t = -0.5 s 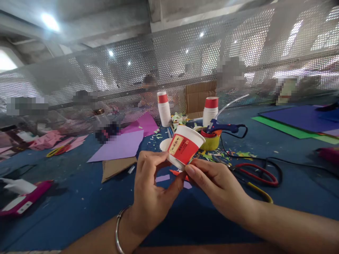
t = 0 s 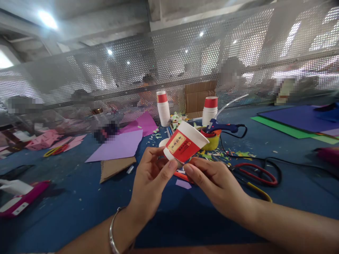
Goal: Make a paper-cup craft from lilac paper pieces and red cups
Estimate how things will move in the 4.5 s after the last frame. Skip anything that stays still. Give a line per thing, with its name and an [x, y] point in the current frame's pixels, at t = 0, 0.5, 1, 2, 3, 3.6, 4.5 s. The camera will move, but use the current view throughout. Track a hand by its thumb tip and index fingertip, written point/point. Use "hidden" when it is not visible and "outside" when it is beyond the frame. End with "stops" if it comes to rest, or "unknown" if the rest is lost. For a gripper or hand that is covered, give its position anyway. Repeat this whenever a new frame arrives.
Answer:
red and white paper cup: [185, 144] [186, 145] [185, 146] [185, 154] [189, 153] stops
small metal thread snips: [183, 168] [185, 167] [185, 165] hidden hidden hidden [187, 153]
left hand: [175, 160]/[170, 152] [180, 169]/[171, 160] [181, 169]/[171, 160] [183, 175]/[177, 157] [185, 173]/[172, 156] [183, 173]/[171, 156] [183, 172]/[173, 154]
right hand: [184, 166]/[195, 185] [184, 168]/[192, 185] [184, 167]/[195, 186] [187, 160]/[195, 179] [183, 171]/[195, 182] [185, 172]/[197, 183] [189, 158]/[199, 172]

